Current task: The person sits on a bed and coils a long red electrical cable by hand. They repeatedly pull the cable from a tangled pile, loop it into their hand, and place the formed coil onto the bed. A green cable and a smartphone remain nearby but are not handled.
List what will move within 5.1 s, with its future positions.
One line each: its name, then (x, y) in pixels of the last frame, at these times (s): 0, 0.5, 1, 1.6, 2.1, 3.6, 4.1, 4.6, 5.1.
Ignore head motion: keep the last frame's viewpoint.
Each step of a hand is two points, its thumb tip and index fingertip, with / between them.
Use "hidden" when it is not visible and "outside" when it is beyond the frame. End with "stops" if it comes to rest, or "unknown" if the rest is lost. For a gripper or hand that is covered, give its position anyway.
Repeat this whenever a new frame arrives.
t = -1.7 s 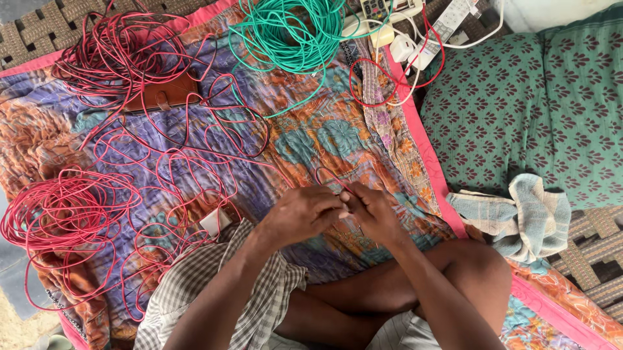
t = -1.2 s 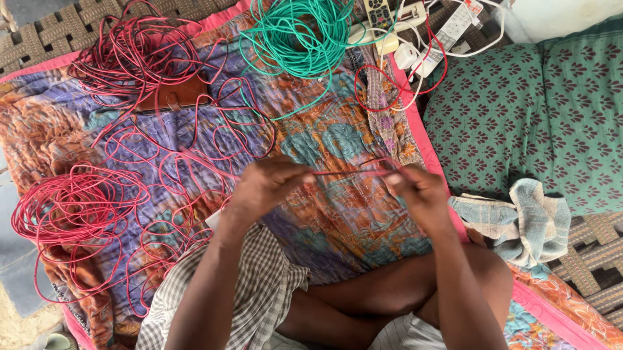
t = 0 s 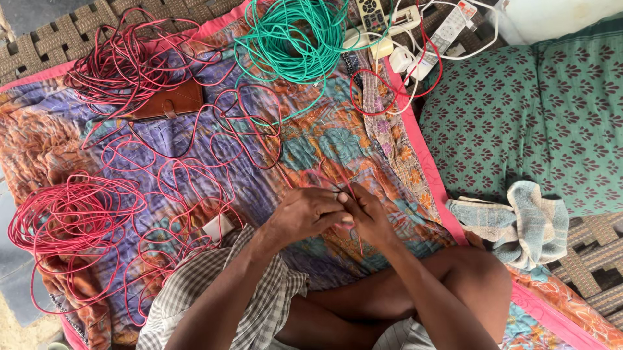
long red and black electrical cable: (343, 192) (365, 186) (468, 146) (361, 180) (344, 194) (348, 183) (356, 185) (456, 152) (427, 160)
left hand: (347, 219)/(344, 213) (306, 192)/(306, 187) (225, 154)/(228, 149) (344, 215)/(337, 213) (319, 195)/(317, 194) (344, 219)/(340, 213) (320, 198)/(324, 190) (265, 184)/(268, 175) (310, 184)/(301, 194)
right hand: (342, 198)/(341, 204) (379, 190)/(376, 187) (513, 155)/(510, 159) (362, 190)/(359, 193) (350, 210)/(351, 202) (345, 201)/(347, 207) (360, 205)/(355, 193) (492, 154)/(493, 157) (454, 155)/(445, 166)

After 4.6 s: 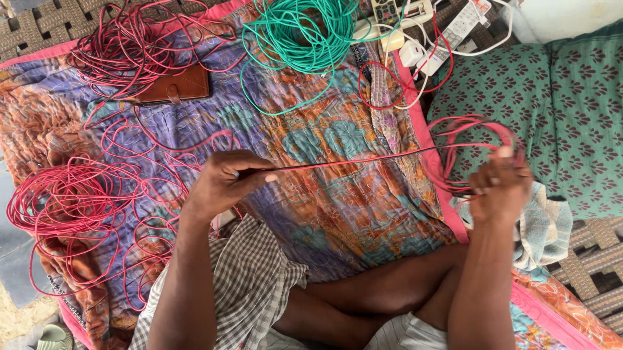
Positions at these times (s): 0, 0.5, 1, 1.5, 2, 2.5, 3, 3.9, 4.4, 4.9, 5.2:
long red and black electrical cable: (469, 151) (437, 158) (430, 164) (458, 156) (438, 157) (370, 174) (384, 174) (354, 194) (349, 200) (347, 192) (410, 162)
left hand: (271, 176)/(275, 167) (316, 178)/(307, 188) (308, 183)/(317, 180) (285, 164)/(280, 149) (254, 142)/(247, 154) (350, 234)/(338, 230) (343, 227)/(340, 217) (337, 197)/(337, 168) (326, 194)/(331, 153) (324, 160)/(324, 145) (345, 180)/(338, 167)
right hand: (503, 154)/(504, 158) (465, 154)/(454, 165) (460, 152)/(448, 165) (502, 150)/(488, 159) (488, 147)/(475, 157) (374, 172)/(365, 185) (381, 171)/(380, 177) (343, 200)/(346, 200) (374, 214)/(369, 220) (372, 203)/(364, 212) (468, 157)/(457, 166)

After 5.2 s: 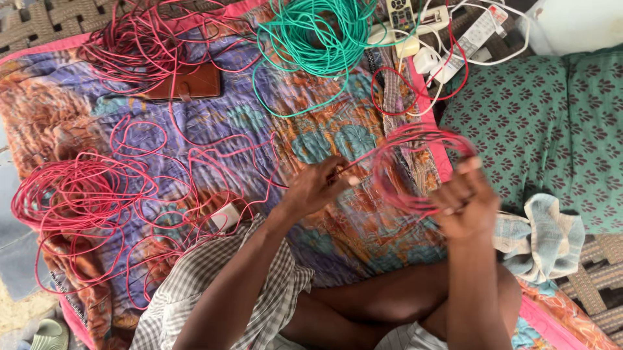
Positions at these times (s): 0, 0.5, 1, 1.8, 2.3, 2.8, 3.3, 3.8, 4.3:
long red and black electrical cable: (419, 167) (480, 151) (412, 164) (369, 185) (407, 171) (416, 167) (390, 181) (526, 163) (432, 169)
left hand: (353, 183)/(346, 170) (294, 152)/(296, 147) (308, 181)/(304, 185) (352, 200)/(346, 186) (313, 175)/(301, 172) (77, 159)/(61, 167) (317, 162)/(315, 126) (240, 126)/(217, 143) (297, 162)/(272, 120)
right hand: (479, 164)/(467, 173) (530, 155)/(520, 164) (436, 164)/(423, 170) (366, 190)/(368, 182) (421, 165)/(425, 172) (436, 156)/(439, 165) (397, 187)/(396, 185) (576, 168)/(561, 181) (462, 159)/(454, 172)

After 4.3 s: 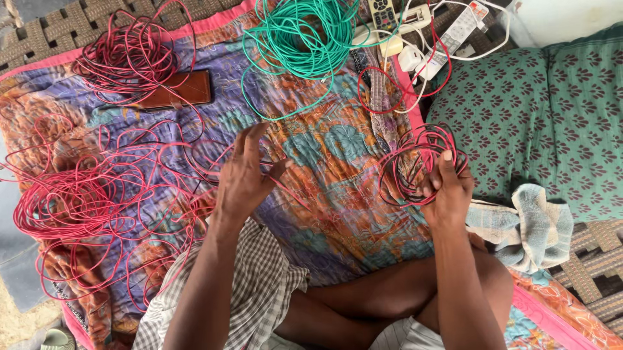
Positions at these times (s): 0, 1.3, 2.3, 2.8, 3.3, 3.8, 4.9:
long red and black electrical cable: (421, 165) (404, 175) (374, 174) (355, 185) (457, 155) (415, 164) (416, 165)
left hand: (288, 163)/(261, 122) (302, 171)/(299, 164) (350, 218)/(337, 216) (338, 200)/(329, 189) (260, 166)/(262, 158) (289, 178)/(294, 182) (282, 159)/(272, 157)
right hand: (451, 155)/(443, 168) (424, 168)/(425, 165) (379, 177)/(376, 179) (345, 203)/(348, 193) (474, 158)/(486, 160) (437, 158)/(438, 173) (421, 173)/(425, 161)

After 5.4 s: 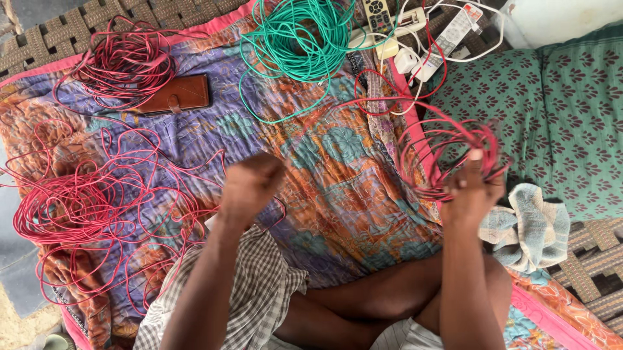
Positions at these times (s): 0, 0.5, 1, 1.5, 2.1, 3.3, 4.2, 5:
long red and black electrical cable: (450, 157) (369, 173) (366, 183) (485, 158) (433, 163) (387, 189) (399, 172) (347, 197)
left hand: (285, 166)/(276, 177) (348, 226)/(333, 227) (317, 198)/(318, 189) (244, 156)/(244, 158) (301, 182)/(299, 182) (273, 162)/(262, 160) (299, 190)/(310, 188) (315, 190)/(312, 182)
right hand: (476, 152)/(476, 163) (363, 186)/(360, 188) (365, 207)/(371, 176) (536, 157)/(516, 171) (466, 155)/(452, 167) (399, 184)/(401, 181) (411, 161)/(416, 174) (353, 211)/(355, 185)

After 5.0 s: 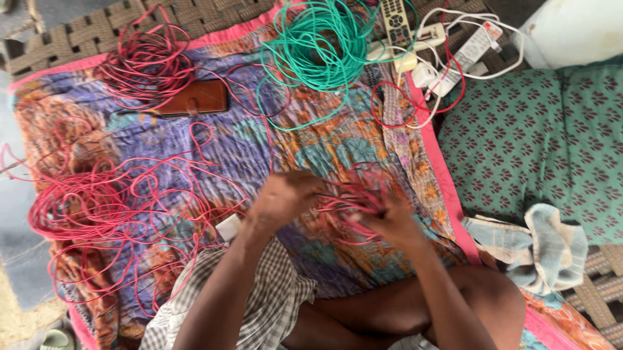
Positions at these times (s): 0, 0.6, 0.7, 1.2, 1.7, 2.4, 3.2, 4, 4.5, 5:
long red and black electrical cable: (355, 202) (466, 163) (480, 163) (421, 173) (366, 189) (415, 179) (411, 171) (361, 196) (460, 169) (420, 172)
left hand: (324, 194)/(321, 186) (283, 175)/(279, 167) (271, 175)/(270, 167) (292, 196)/(298, 201) (358, 225)/(354, 217) (291, 173)/(282, 169) (344, 216)/(329, 225) (346, 206)/(328, 195) (282, 176)/(277, 171) (292, 188)/(293, 194)
right hand: (360, 217)/(363, 191) (496, 162)/(507, 170) (504, 162)/(510, 173) (438, 168)/(441, 168) (362, 198)/(358, 200) (421, 181)/(429, 175) (420, 173)/(429, 173) (360, 202)/(357, 194) (482, 173)/(490, 174) (443, 168)/(447, 179)

